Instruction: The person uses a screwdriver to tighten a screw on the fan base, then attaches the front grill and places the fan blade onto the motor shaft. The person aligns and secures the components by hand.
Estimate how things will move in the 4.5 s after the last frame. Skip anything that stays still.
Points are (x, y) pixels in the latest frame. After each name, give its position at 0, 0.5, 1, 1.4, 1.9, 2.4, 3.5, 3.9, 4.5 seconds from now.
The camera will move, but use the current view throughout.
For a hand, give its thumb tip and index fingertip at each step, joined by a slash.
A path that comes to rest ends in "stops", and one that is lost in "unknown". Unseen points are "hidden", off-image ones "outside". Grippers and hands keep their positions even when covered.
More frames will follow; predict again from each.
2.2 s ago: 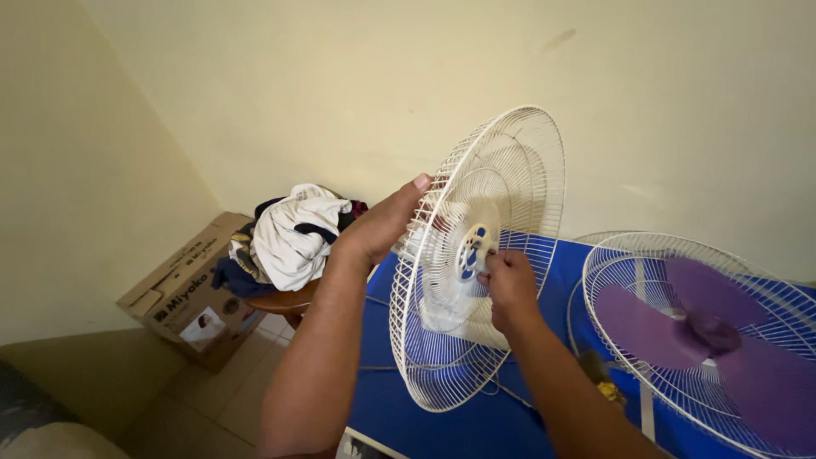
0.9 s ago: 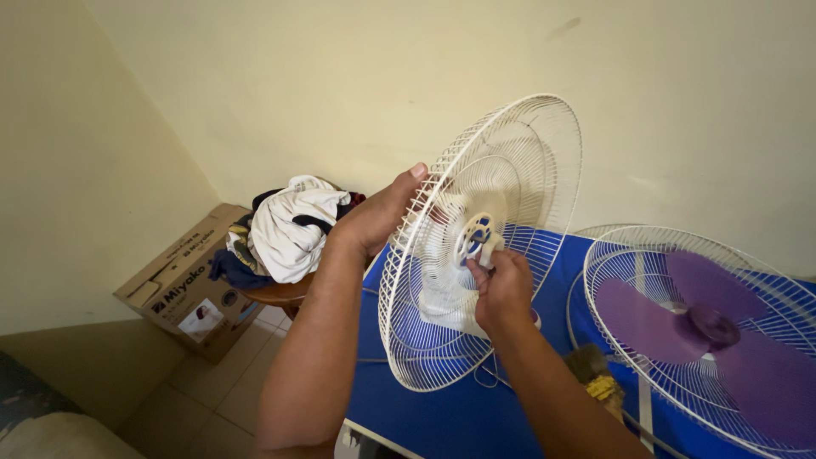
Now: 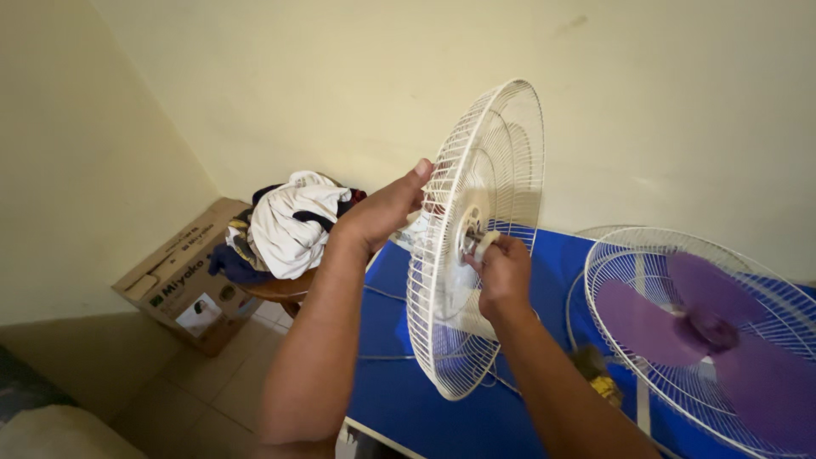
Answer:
white plastic lock nut: (485, 245) (477, 242) (475, 240) (473, 237) (468, 235) stops
left hand: (424, 163)/(442, 176) (415, 156)/(444, 177) (414, 154)/(444, 174) (411, 157)/(444, 178) (415, 158)/(443, 179) (409, 155)/(446, 178) (431, 148)/(458, 116) (438, 170)/(454, 119) (437, 172)/(457, 118)
right hand: (483, 245)/(485, 235) (479, 244)/(483, 230) (481, 241)/(486, 225) (480, 242)/(486, 229) (470, 249)/(480, 225) (465, 243)/(479, 219) (463, 242)/(471, 218) (461, 240)/(472, 219) (462, 239)/(480, 219)

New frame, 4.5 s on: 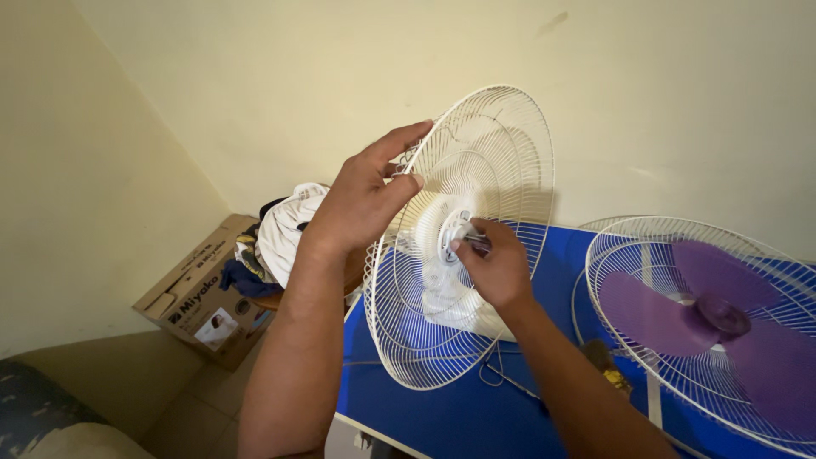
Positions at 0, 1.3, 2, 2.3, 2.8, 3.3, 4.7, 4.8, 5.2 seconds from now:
right hand: (456, 244)/(474, 222) (471, 251)/(472, 223) (471, 253)/(467, 222) (457, 255)/(469, 222) (450, 258)/(470, 215) (453, 253)/(465, 219) (459, 241)/(474, 221) (459, 241)/(474, 222) (455, 248)/(474, 231)

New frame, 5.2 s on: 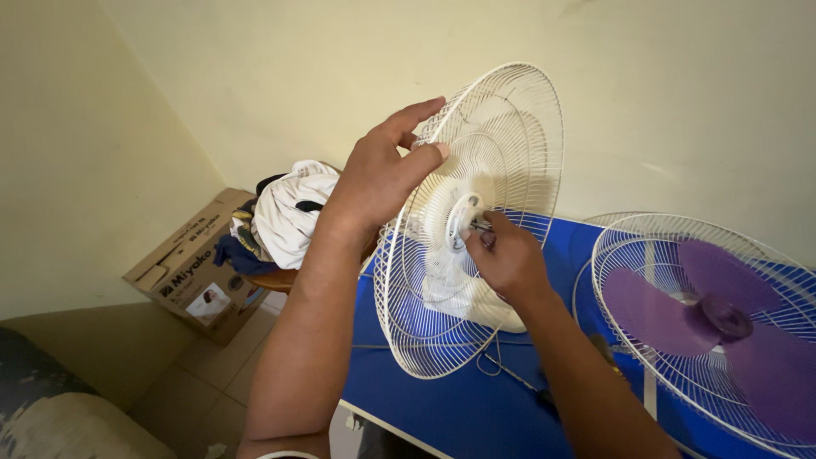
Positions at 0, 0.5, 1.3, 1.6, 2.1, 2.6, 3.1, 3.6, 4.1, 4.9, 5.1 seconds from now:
left hand: (443, 152)/(440, 101) (446, 148)/(442, 95) (443, 139)/(441, 94) (437, 136)/(437, 94) (437, 126)/(437, 89) (443, 131)/(444, 85) (433, 146)/(439, 94) (424, 159)/(430, 102) (432, 149)/(440, 97) (441, 129)/(444, 84) (437, 130)/(442, 88)

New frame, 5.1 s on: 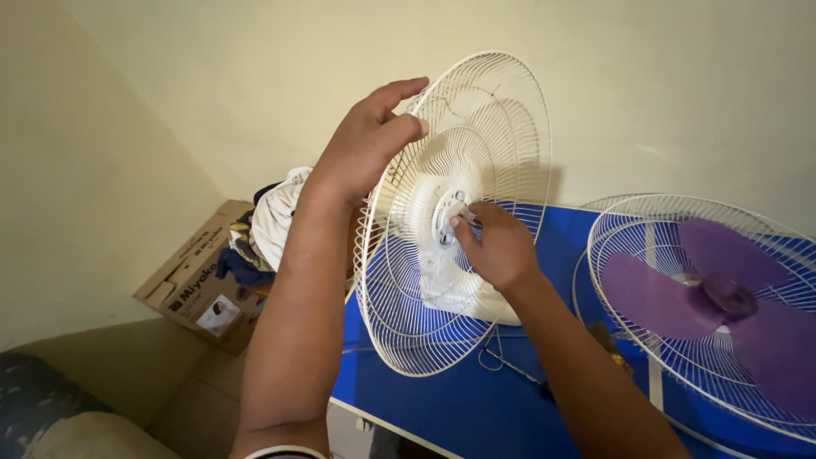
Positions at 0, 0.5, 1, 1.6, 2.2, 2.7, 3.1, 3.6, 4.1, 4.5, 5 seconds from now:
left hand: (421, 126)/(425, 85) (420, 118)/(425, 82) (427, 111)/(432, 79) (410, 121)/(421, 80) (404, 136)/(410, 87) (402, 136)/(411, 86) (402, 136)/(409, 84) (396, 142)/(408, 85) (399, 144)/(414, 83) (395, 147)/(413, 84) (388, 150)/(405, 87)
right hand: (455, 224)/(471, 211) (453, 228)/(467, 211) (454, 232)/(463, 203) (460, 225)/(468, 213) (460, 228)/(471, 210) (454, 223)/(469, 207) (455, 228)/(464, 203) (446, 225)/(459, 202) (449, 230)/(454, 207) (451, 235)/(451, 204) (447, 234)/(451, 199)

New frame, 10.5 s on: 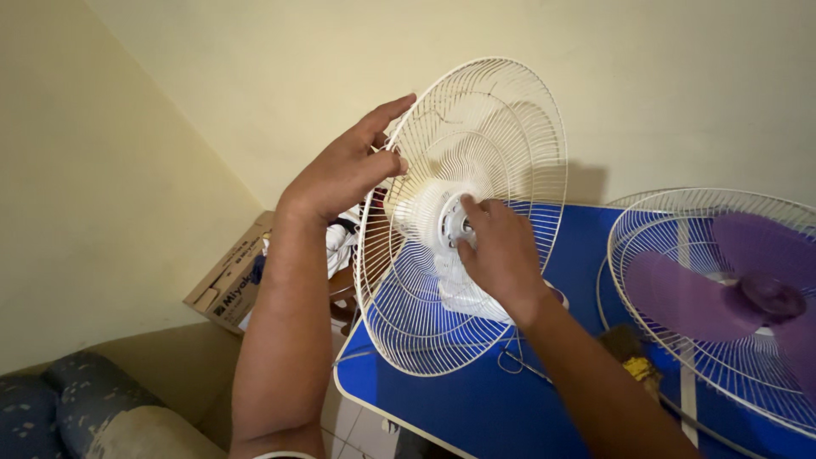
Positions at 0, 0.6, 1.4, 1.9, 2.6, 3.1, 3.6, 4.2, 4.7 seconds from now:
left hand: (402, 165)/(414, 99) (398, 160)/(428, 95) (386, 152)/(421, 89) (389, 151)/(424, 86) (390, 149)/(423, 89) (390, 149)/(424, 87) (398, 159)/(422, 89) (404, 161)/(419, 85) (405, 167)/(415, 89)

